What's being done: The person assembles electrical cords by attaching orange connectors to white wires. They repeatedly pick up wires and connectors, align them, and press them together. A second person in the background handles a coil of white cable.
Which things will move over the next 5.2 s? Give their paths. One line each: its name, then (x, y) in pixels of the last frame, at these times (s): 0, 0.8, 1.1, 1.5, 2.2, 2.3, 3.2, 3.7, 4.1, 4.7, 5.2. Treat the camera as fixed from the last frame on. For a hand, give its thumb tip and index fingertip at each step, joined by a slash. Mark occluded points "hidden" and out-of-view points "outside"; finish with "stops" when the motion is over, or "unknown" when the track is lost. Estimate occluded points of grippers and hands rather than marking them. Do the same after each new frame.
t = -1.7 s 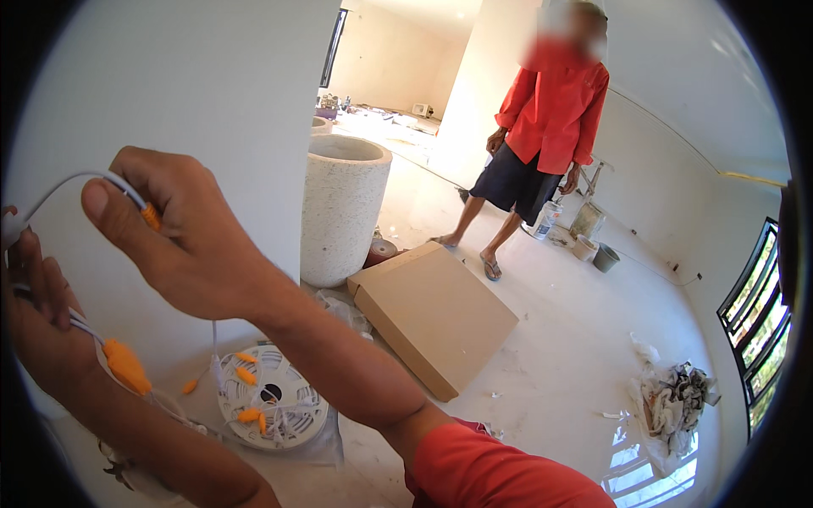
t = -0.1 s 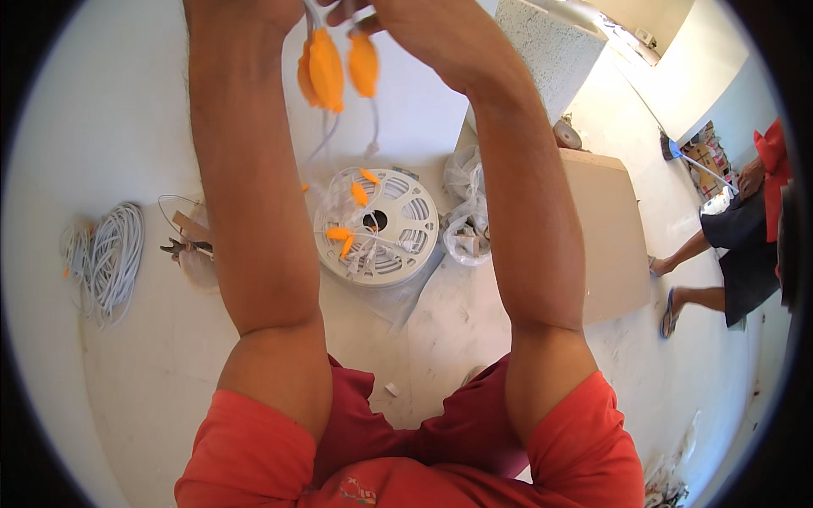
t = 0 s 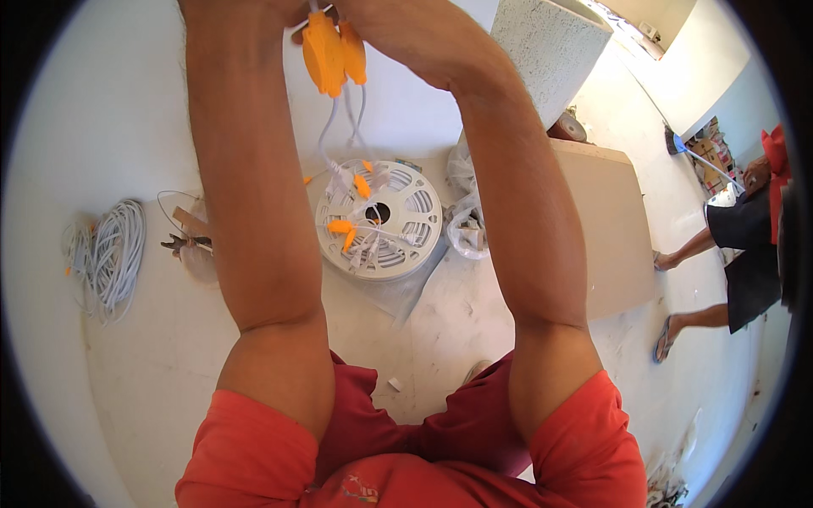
bunch of white cords with orange connectors: (330, 53) (333, 61) (309, 63) (305, 59) (300, 80) (301, 81) (299, 86) (302, 84) (304, 82) stops
right hand: outside/(307, 15) outside/(301, 51) outside/(288, 57) outside/(283, 52) (255, 1)/(286, 61) (256, 2)/(285, 62) (252, 6)/(285, 67) (255, 4)/(291, 65) (255, 0)/(289, 64) (258, 5)/(293, 63) (260, 9)/(303, 61)

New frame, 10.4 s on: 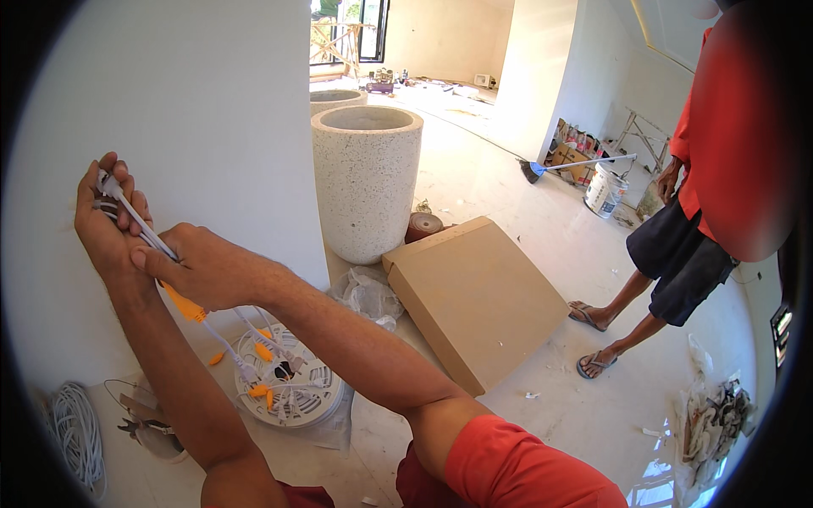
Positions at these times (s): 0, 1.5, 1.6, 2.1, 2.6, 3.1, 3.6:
bunch of white cords with orange connectors: (183, 300) (184, 300) (184, 300) (186, 299) (185, 300) (184, 301) (202, 283)
right hand: (138, 250)/(172, 287) (139, 249)/(175, 286) (139, 249)/(176, 287) (139, 250)/(179, 286) (138, 247)/(177, 287) (137, 250)/(173, 285) (152, 251)/(187, 280)

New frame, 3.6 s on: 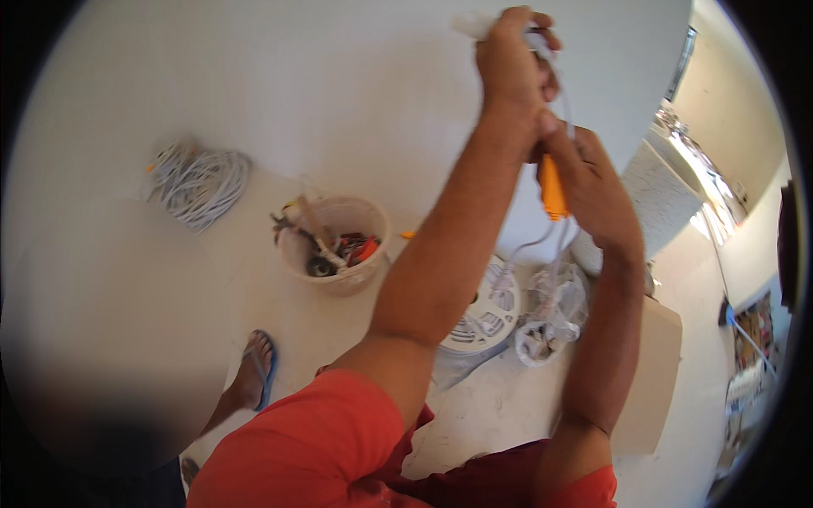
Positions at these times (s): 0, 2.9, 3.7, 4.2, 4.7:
right hand: (546, 117)/(536, 165) (558, 118)/(543, 163) stops

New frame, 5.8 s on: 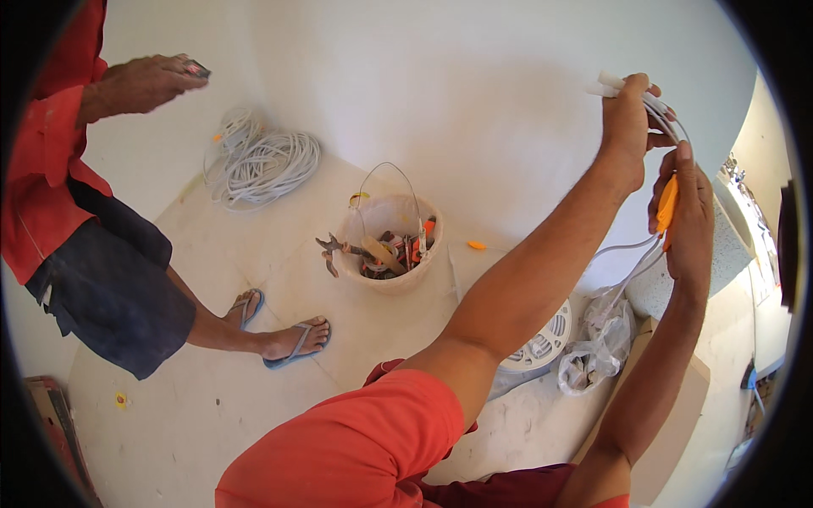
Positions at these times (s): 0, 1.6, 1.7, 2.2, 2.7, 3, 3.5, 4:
bunch of white cords with orange connectors: (667, 199) (544, 300) (545, 301) stops
left hand: (639, 76)/(653, 93) (715, 389)/(733, 354) (727, 313)/(723, 286) (666, 243)/(659, 241) (551, 386)/(573, 367) (503, 409)/(532, 394) (493, 438)/(497, 392) (469, 438)/(471, 395)
right hand: (684, 142)/(659, 177) (544, 279)/(546, 297) (557, 282)/(563, 299) (531, 471)/(534, 458) (528, 441)/(541, 431) (519, 444)/(524, 440) (502, 431)/(509, 430) (473, 480)/(482, 478)

